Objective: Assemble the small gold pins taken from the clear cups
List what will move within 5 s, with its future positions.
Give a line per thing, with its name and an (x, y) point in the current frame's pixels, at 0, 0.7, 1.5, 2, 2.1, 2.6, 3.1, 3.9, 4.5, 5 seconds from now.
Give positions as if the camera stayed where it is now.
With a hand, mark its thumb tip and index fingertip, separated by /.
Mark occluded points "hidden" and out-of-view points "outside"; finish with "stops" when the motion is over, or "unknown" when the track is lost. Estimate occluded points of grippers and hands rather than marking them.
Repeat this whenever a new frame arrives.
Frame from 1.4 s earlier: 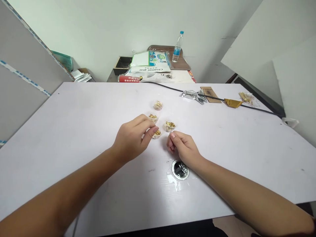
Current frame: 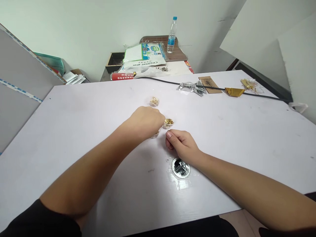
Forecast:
small gold pin sleeve: hidden hidden (161, 147) (167, 145) (168, 144) (168, 144) (168, 145) (165, 148) stops
left hand: (149, 128)/(150, 132) (154, 119)/(151, 125) (161, 140)/(160, 153) (164, 149)/(156, 160) (164, 151)/(157, 160) (166, 155)/(155, 148) (164, 147)/(163, 148) (163, 146)/(161, 145) (162, 148)/(159, 147) (162, 148)/(158, 146)
right hand: (165, 132)/(170, 148) (166, 131)/(171, 148) (162, 140)/(171, 161) (166, 137)/(175, 157) (167, 136)/(175, 155) (167, 138)/(175, 156) (167, 139)/(176, 157) (164, 142)/(173, 160) stops

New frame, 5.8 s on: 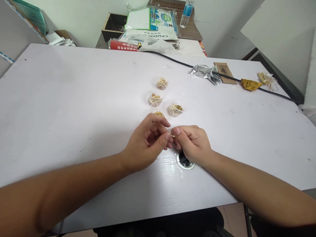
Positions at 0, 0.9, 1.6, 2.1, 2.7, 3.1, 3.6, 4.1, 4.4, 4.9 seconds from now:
left hand: (170, 135)/(168, 128) (168, 136)/(160, 135) (168, 136)/(160, 136) (167, 139)/(162, 137) (166, 132)/(161, 128) (168, 135)/(167, 139) (168, 138)/(168, 146) (167, 136)/(166, 141) stops
right hand: (174, 128)/(181, 150) (172, 127)/(179, 150) (170, 126)/(178, 149) (168, 127)/(176, 150) (178, 132)/(178, 141) (178, 132)/(181, 143) (178, 132)/(180, 143) (174, 131)/(173, 139) stops

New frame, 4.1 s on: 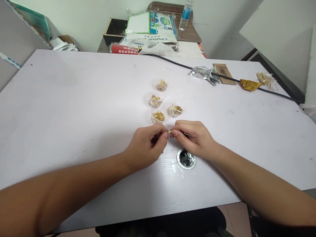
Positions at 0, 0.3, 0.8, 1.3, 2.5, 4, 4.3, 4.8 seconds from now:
right hand: (173, 131)/(173, 139) (172, 132)/(172, 140) (171, 132)/(173, 141) (176, 133)/(176, 140) (177, 136)/(182, 146) (173, 135)/(176, 144) stops

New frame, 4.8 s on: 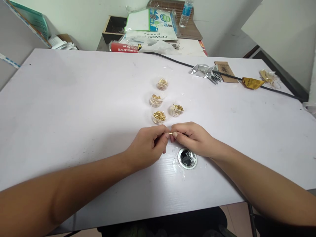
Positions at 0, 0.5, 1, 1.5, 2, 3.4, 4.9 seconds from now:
left hand: (166, 137)/(167, 144) (167, 135)/(168, 143) (167, 138)/(164, 148) (167, 139)/(163, 149) (167, 139)/(163, 149) (154, 100)/(152, 107) outside/(309, 192)
right hand: (173, 135)/(176, 143) (176, 132)/(180, 143) (177, 135)/(182, 145) (174, 136)/(179, 145) (173, 136)/(177, 145) (185, 130)/(172, 143) (228, 86)/(207, 104)

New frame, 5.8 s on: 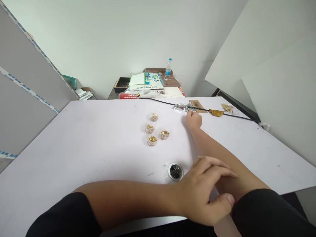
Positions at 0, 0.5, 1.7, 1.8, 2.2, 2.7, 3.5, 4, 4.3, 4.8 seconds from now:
left hand: (236, 207)/(238, 188) (232, 215)/(236, 201) (229, 211)/(237, 208) (229, 217)/(237, 222) (222, 208)/(233, 214) (203, 196)/(208, 204) (204, 197)/(210, 203) (204, 197)/(209, 203) (204, 195)/(208, 202) (199, 160)/(194, 143)
right hand: (190, 111)/(186, 117) (191, 111)/(185, 118) (192, 110)/(186, 118) (192, 110)/(186, 118) (192, 110)/(187, 118) (168, 123)/(166, 121) (171, 134)/(165, 134) (169, 132)/(166, 134) (169, 132)/(168, 133) (179, 115)/(175, 112)

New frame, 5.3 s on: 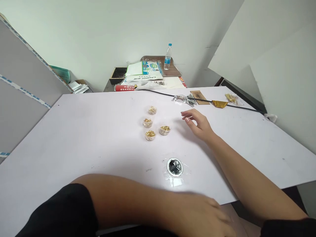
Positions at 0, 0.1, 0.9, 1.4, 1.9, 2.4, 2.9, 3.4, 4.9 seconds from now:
left hand: outside outside (208, 226)/(212, 232) (207, 226)/(214, 232) (184, 115)/(188, 114) (149, 119)/(150, 121) (146, 121)/(148, 122) (146, 120)/(149, 120) (162, 150)/(164, 150)
right hand: (185, 118)/(181, 116) (181, 120)/(177, 117) (170, 130)/(165, 130) (165, 123)/(164, 127) (180, 113)/(178, 120) (176, 114)/(175, 122) (172, 116)/(173, 119) (173, 115)/(172, 118) (170, 148)/(169, 151)

